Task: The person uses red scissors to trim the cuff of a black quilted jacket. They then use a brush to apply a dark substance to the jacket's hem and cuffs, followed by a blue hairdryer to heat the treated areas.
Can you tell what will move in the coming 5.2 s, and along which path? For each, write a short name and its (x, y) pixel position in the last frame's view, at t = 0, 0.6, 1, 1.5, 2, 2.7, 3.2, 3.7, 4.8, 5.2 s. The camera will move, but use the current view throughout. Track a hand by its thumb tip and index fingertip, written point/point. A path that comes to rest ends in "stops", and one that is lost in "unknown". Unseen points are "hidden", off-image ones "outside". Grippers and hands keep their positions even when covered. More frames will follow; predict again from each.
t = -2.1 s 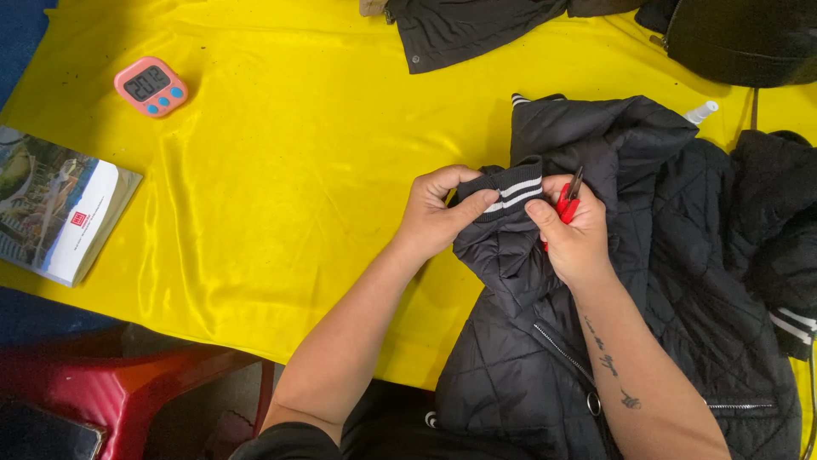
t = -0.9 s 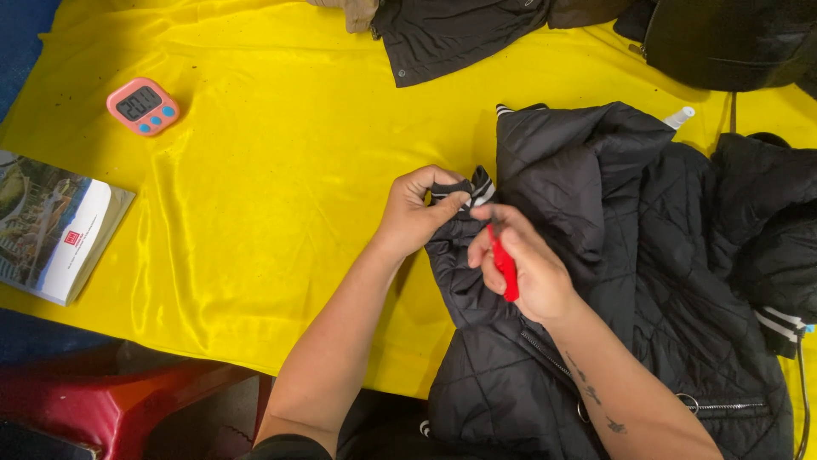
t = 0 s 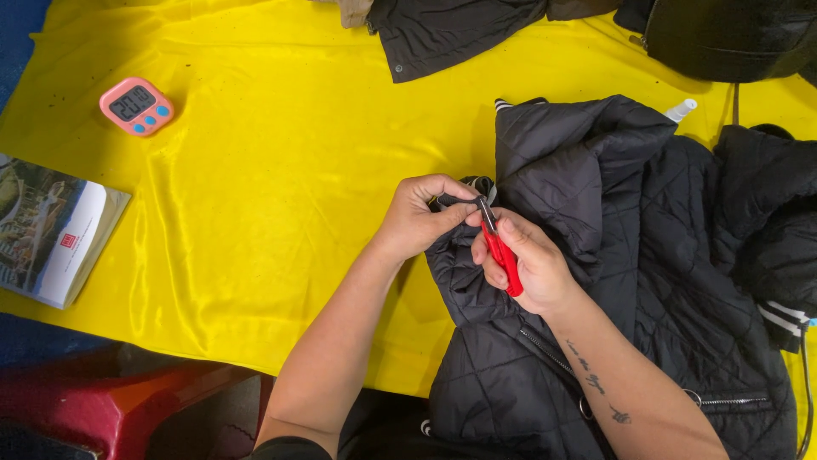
black quilted jacket: (618, 275) (617, 273) (616, 275) (617, 273) (615, 273) (605, 276) (598, 275) (607, 275) (616, 273) (617, 273)
red thread scissors: (499, 249) (505, 253) (524, 242) (518, 228) (565, 221) (552, 221) (552, 221) (548, 222) (565, 226) (562, 225)
left hand: (473, 207)/(474, 195) (479, 214)/(479, 203) (430, 173)/(432, 166) (439, 173)/(449, 181) (468, 207)/(458, 211) (493, 232)/(481, 235) (490, 226)/(465, 241) (481, 201)/(480, 215) (509, 235)/(501, 236) (517, 244)/(499, 242)
right hand: (504, 222)/(474, 218) (503, 226)/(480, 227) (525, 213)/(506, 204) (475, 236)/(495, 198) (529, 202)/(550, 188) (520, 210)/(535, 203) (521, 211)/(529, 201) (512, 215)/(522, 210) (535, 219)/(542, 216) (532, 215)/(545, 205)

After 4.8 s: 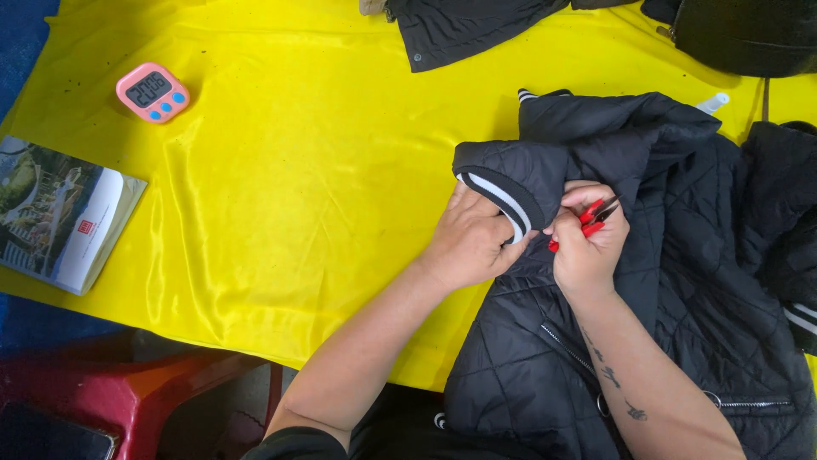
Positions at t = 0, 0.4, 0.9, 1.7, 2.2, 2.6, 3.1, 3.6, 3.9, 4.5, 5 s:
black quilted jacket: (641, 271) (642, 271) (640, 266) (670, 278) (677, 286) (654, 292) (644, 287) (622, 301) (617, 299) (606, 291) (587, 296)
red thread scissors: (588, 221) (584, 221) (598, 217) (653, 218) (674, 233) (662, 228) (632, 234) (613, 245) (601, 253) (613, 217) (664, 244)
left hand: (529, 230)/(521, 231) (537, 239)/(519, 237) (420, 140)/(423, 156) (501, 282)/(490, 224) (434, 243)/(443, 226) (309, 203)/(298, 169) (455, 267)/(456, 229) (523, 166)/(493, 104) (484, 188)/(508, 145) (490, 176)/(465, 107) (527, 250)/(521, 248)
right hand: (556, 213)/(565, 211) (553, 209)/(567, 200) (583, 189)/(579, 167) (612, 177)/(595, 162) (626, 180)/(606, 169) (620, 173)/(614, 173) (581, 192)/(581, 195) (497, 254)/(480, 261) (545, 219)/(545, 209) (573, 188)/(572, 183) (634, 190)/(638, 181)

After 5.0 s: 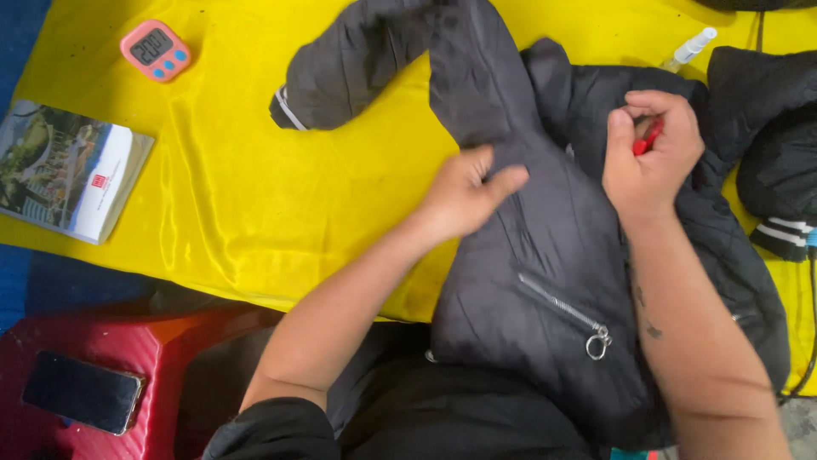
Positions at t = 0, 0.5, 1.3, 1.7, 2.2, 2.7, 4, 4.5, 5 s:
black quilted jacket: (581, 217) (527, 180) (521, 180) (487, 174) (457, 177) (631, 153) (518, 121) (535, 119) (487, 119)
red thread scissors: (647, 137) (688, 212) (731, 263) stops
left hand: (523, 173)/(518, 176) (368, 171)/(367, 146) (345, 228)/(341, 191) (410, 267)/(479, 230) (509, 205)/(501, 132) (794, 351)/outside (352, 162)/(354, 144) (434, 164)/(397, 95) (365, 198)/(377, 163)
right hand: (626, 112)/(629, 101) (663, 185)/(671, 183) (646, 263)/(672, 238) (443, 234)/(437, 229) (530, 186)/(511, 172) (567, 106)/(548, 91) (555, 226)/(595, 167) (541, 234)/(537, 223) (501, 284)/(499, 233)

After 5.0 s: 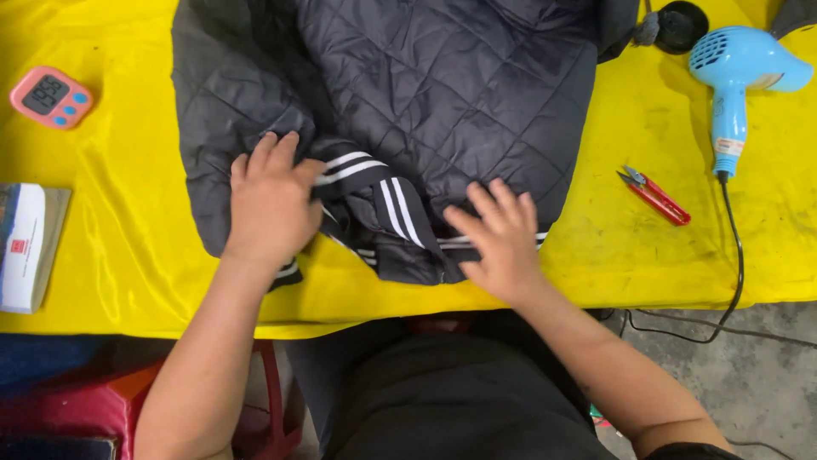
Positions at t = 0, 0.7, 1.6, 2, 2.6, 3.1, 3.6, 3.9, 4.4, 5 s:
black quilted jacket: (415, 109) (414, 110) (401, 121) (412, 105) stops
long-handled brush: (647, 10) (647, 10) (647, 10) (647, 10) (647, 10) (647, 10) (647, 10) (647, 10) (641, 4) outside
left hand: (313, 207)/(318, 170) (276, 228)/(292, 195) (410, 222)/(409, 187) (377, 189)/(340, 141) (447, 231)/(424, 174) (357, 205)/(317, 161) (357, 182)/(326, 142) (440, 141)/(416, 85) (445, 141)/(420, 97) (445, 137)/(422, 93)
right hand: (462, 262)/(449, 214) (552, 203)/(591, 145) (488, 189)/(518, 103) (510, 178)/(536, 133) (511, 175)/(531, 134) (510, 178)/(532, 135) (510, 181)/(532, 135) (511, 183)/(532, 140) (623, 6)/outside (614, 39)/outside

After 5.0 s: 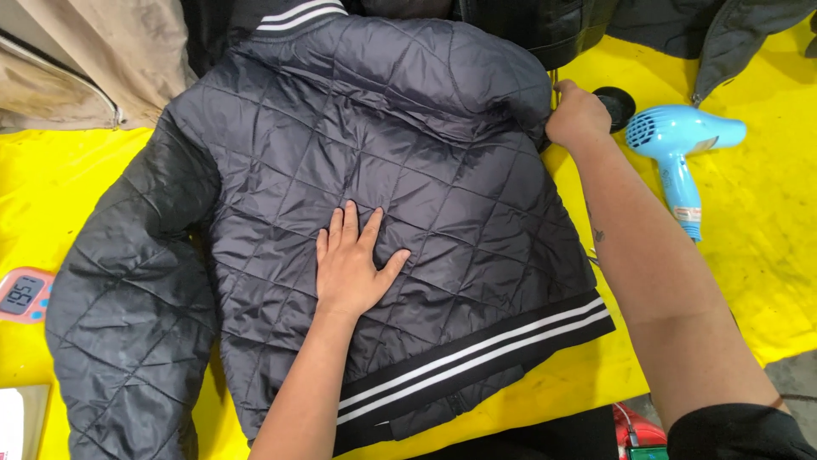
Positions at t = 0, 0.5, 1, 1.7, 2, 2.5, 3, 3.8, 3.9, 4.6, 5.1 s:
long-handled brush: (557, 89) (574, 80) (654, 74) (620, 78) (566, 175) (566, 165) (495, 165) (532, 146) (520, 150) (488, 162) (493, 162)
left hand: (406, 251)/(377, 209) (406, 250)/(378, 209) (408, 249)/(378, 209) (401, 248)/(376, 212) (400, 250)/(374, 217) (393, 248)/(375, 223) (427, 221)/(411, 207) (485, 249)/(447, 201) (486, 250)/(448, 200) (483, 258)/(447, 207) (483, 256)/(448, 205)
right hand: (549, 125)/(555, 86) (566, 99)/(580, 79) (648, 57)/(651, 44) (598, 85)/(602, 89) (518, 208)/(522, 216) (511, 192)/(510, 200) (486, 203)/(482, 215) (514, 180)/(514, 176) (491, 183)/(492, 178) (463, 202)/(464, 198) (473, 208)/(473, 204)

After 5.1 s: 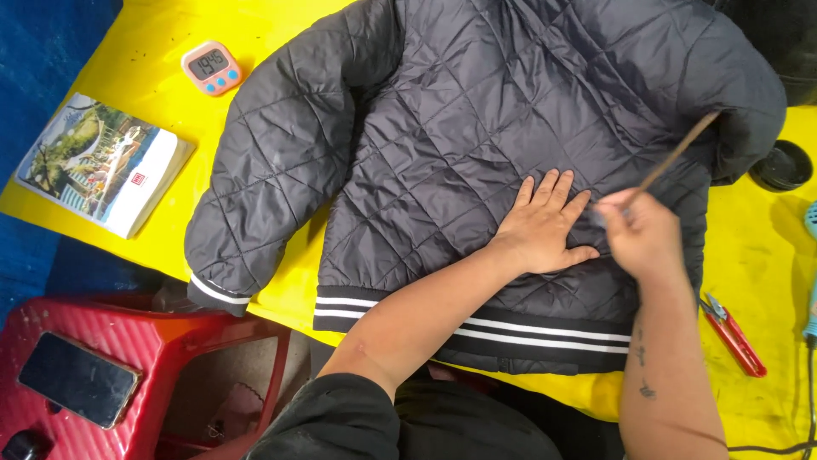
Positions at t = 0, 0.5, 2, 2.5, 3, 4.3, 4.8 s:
long-handled brush: (654, 174) (655, 185) (668, 183) (701, 196) (711, 191) (711, 195) (673, 188)
left hand: (599, 251)/(586, 190) (597, 253)/(585, 194) (598, 254)/(586, 194) (596, 251)/(587, 196) (590, 257)/(587, 198) (580, 234)/(583, 200) (577, 234)/(582, 202)
right hand: (604, 207)/(604, 204) (604, 207)/(608, 202) (605, 215)/(609, 208) (632, 206)/(633, 199) (626, 210)/(629, 200) (645, 221)/(650, 213) (607, 220)/(612, 215)

